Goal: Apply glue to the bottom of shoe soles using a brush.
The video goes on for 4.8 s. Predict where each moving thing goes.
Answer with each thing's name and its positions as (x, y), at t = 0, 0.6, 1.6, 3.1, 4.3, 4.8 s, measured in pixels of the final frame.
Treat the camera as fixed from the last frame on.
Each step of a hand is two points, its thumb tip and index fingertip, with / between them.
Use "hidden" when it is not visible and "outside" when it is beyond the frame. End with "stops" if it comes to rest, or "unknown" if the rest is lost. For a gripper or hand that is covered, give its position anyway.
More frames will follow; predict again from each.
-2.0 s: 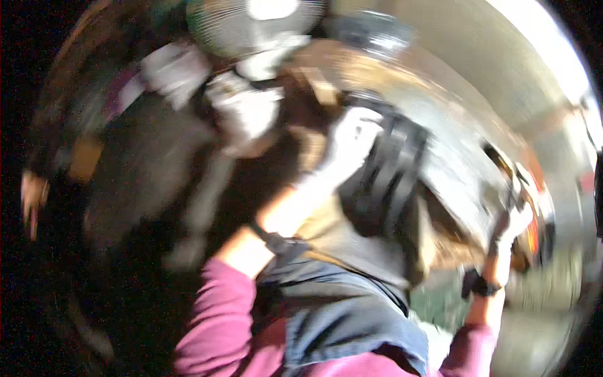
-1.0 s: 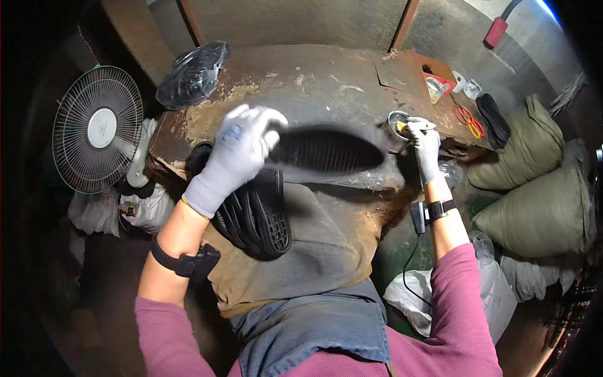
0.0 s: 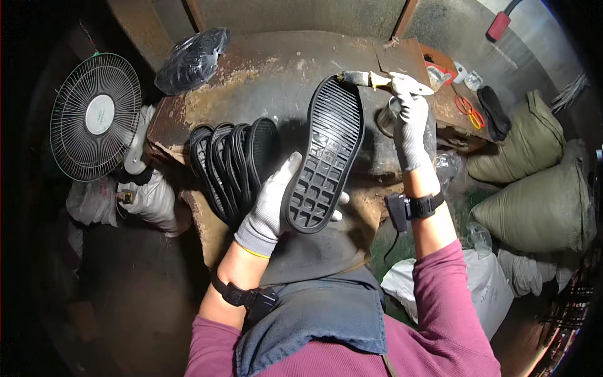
black rubber shoe sole: (326, 154) (294, 129) (313, 174) (264, 152) (252, 227) hidden
wooden-handled glue brush: (384, 82) (332, 179) (356, 104) (292, 216) (312, 123) (307, 112)
left hand: (289, 152)/(332, 156) (272, 132)/(310, 130) (283, 176)/(315, 179) (249, 156)/(288, 152) (232, 237)/(259, 230) (150, 323)/(154, 299)
right hand: (394, 84)/(389, 78) (335, 181)/(334, 176) (351, 107)/(349, 99) (298, 229)/(292, 222) (321, 117)/(322, 110) (330, 107)/(319, 89)

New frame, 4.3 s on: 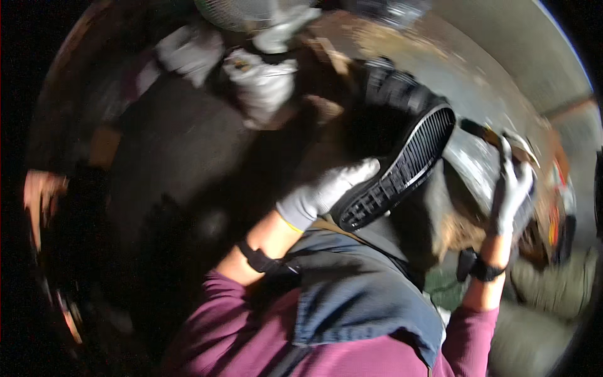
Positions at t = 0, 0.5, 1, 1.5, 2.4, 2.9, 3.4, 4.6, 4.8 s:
black rubber shoe sole: (464, 133) (464, 133) (464, 133) (437, 145) (493, 165) (479, 181) (472, 152) (461, 175) (457, 176)
wooden-handled glue brush: (495, 139) (498, 130) (550, 188) (531, 190) (543, 185) (508, 154) (455, 204) (500, 149) (497, 165)
left hand: (367, 164)/(389, 177) (188, 177)/(211, 159) (436, 144)/(429, 126) (394, 160)/(389, 144) (443, 144)/(470, 166) (430, 152)/(456, 176) (432, 135)/(454, 158) (418, 153)/(442, 178) (413, 152)/(441, 172)
right hand: (506, 143)/(506, 138) (518, 144)/(516, 124) (554, 193)/(559, 186) (529, 188)/(534, 188) (545, 195)/(545, 181) (512, 157)/(512, 152) (450, 207)/(455, 197) (494, 152)/(499, 148) (491, 162)/(496, 160)

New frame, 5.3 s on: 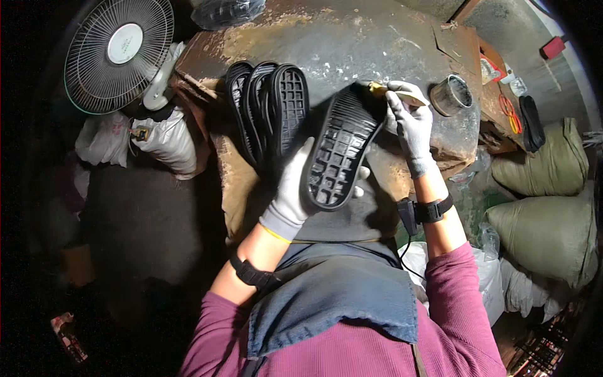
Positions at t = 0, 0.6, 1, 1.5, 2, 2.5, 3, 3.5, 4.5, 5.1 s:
black rubber shoe sole: (344, 144) (322, 111) (317, 93) (324, 124) (189, 205) hidden hidden hidden hidden hidden
black rubber shoe sole: (289, 113) (289, 113) (289, 113) (289, 113) (289, 113) (289, 113) (292, 134) (311, 69) (356, 128) (336, 98)
wooden-handled glue brush: (389, 92) (334, 179) (335, 163) (373, 108) (411, 82) (477, 91) (459, 97) (479, 98) (390, 77) (365, 150)
left hand: (310, 138)/(350, 136) (289, 119)/(331, 117) (273, 118)/(302, 109) (301, 136)/(316, 126) (172, 238)/(194, 221) (210, 167)/(209, 153) (303, 113)/(304, 114) (288, 103)/(284, 86) (314, 122)/(358, 132) (305, 109)/(334, 112)
right hand: (388, 96)/(388, 92) (339, 191)/(337, 186) (339, 164)/(343, 157) (368, 108)/(375, 99) (419, 82)/(422, 74) (483, 92)/(488, 85) (459, 97)/(462, 95) (483, 99)/(481, 96) (400, 77)/(398, 70) (367, 156)/(370, 148)

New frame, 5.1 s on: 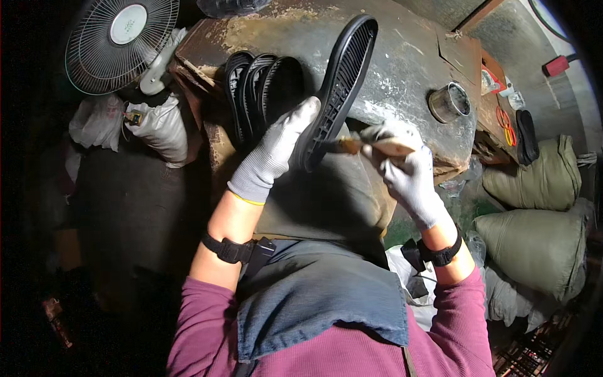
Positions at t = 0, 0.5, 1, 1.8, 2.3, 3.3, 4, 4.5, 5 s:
black rubber shoe sole: (339, 92) (346, 125) (343, 136) (332, 137) (314, 101) (321, 111) (138, 286) hidden hidden
black rubber shoe sole: (283, 94) (283, 94) (283, 94) (283, 94) (283, 94) (283, 94) (283, 94) (283, 94) (291, 117)
wooden-handled glue brush: (363, 147) (400, 79) (381, 83) (378, 79) (324, 164) (358, 103) (352, 68) (457, 79) (464, 104)
left hand: (305, 101)/(334, 107) (322, 130)/(345, 141) (309, 127)/(351, 139) (301, 129)/(343, 135) (283, 112)/(321, 113) (293, 126)/(299, 112) (136, 300)/(140, 278) (281, 149)/(261, 144) (260, 135)/(257, 128)
right hand: (364, 153)/(369, 146) (404, 93)/(406, 81) (382, 93)/(379, 82) (379, 84)/(380, 76) (323, 175)/(326, 167) (362, 104)/(367, 93) (365, 67)/(366, 57) (467, 85)/(468, 78) (464, 102)/(468, 103)

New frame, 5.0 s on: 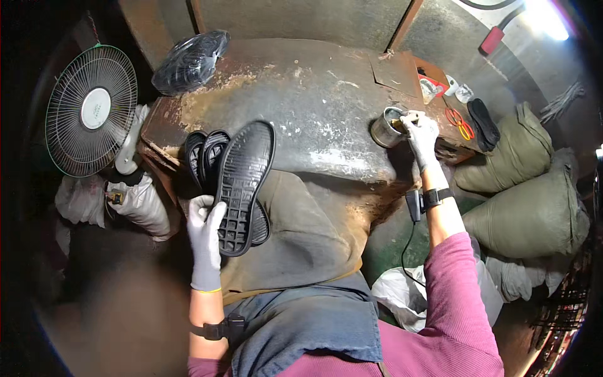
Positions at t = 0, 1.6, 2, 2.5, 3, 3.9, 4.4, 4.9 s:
black rubber shoe sole: (242, 188) (266, 169) (277, 182) (281, 206) (273, 207) (251, 194) (245, 170) (252, 196)
wooden-handled glue brush: (405, 122) (302, 224) (335, 162) (326, 143) (322, 141) (268, 220) (280, 222) (295, 172)
left hand: (224, 206)/(221, 200) (237, 174)/(271, 171) (245, 190)/(269, 189) (255, 208)/(285, 209) (250, 204)/(285, 199) (236, 197)/(257, 188) (207, 198)/(227, 181) (242, 198)/(256, 192)
right hand: (405, 120)/(409, 119) (298, 226)/(299, 211) (330, 163)/(334, 154) (328, 149)/(329, 143) (318, 145)/(322, 139) (270, 229)/(270, 224) (277, 226)/(281, 215) (285, 179)/(292, 168)

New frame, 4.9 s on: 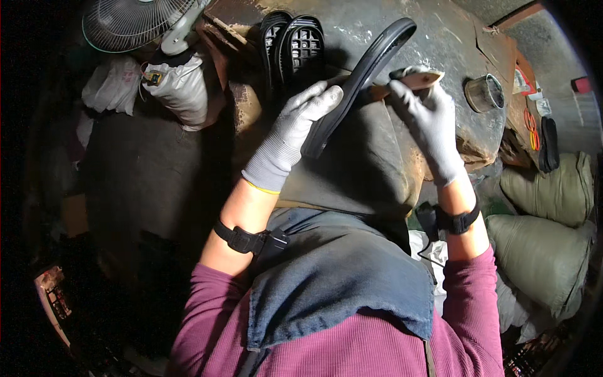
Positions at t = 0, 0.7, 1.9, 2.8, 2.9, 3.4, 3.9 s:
black rubber shoe sole: (354, 87) (347, 101) (313, 53) (308, 140) (226, 160) hidden hidden
black rubber shoe sole: (304, 64) (304, 64) (304, 64) (304, 64) (304, 64) (304, 64) (310, 88)
wooden-handled glue brush: (400, 86) (421, 53) (366, 148) (431, 64) (426, 58) (456, 60) (505, 96)
left hand: (332, 88)/(346, 90) (311, 92)/(354, 99) (266, 56)/(326, 56) (274, 162)/(294, 145) (201, 185)/(225, 171) (229, 105)/(228, 92) (314, 74)/(318, 75)
right hand: (390, 87)/(396, 81) (425, 53)/(428, 49) (371, 162)/(375, 157) (448, 69)/(447, 59) (456, 77)/(449, 58) (479, 69)/(476, 59) (505, 97)/(510, 96)

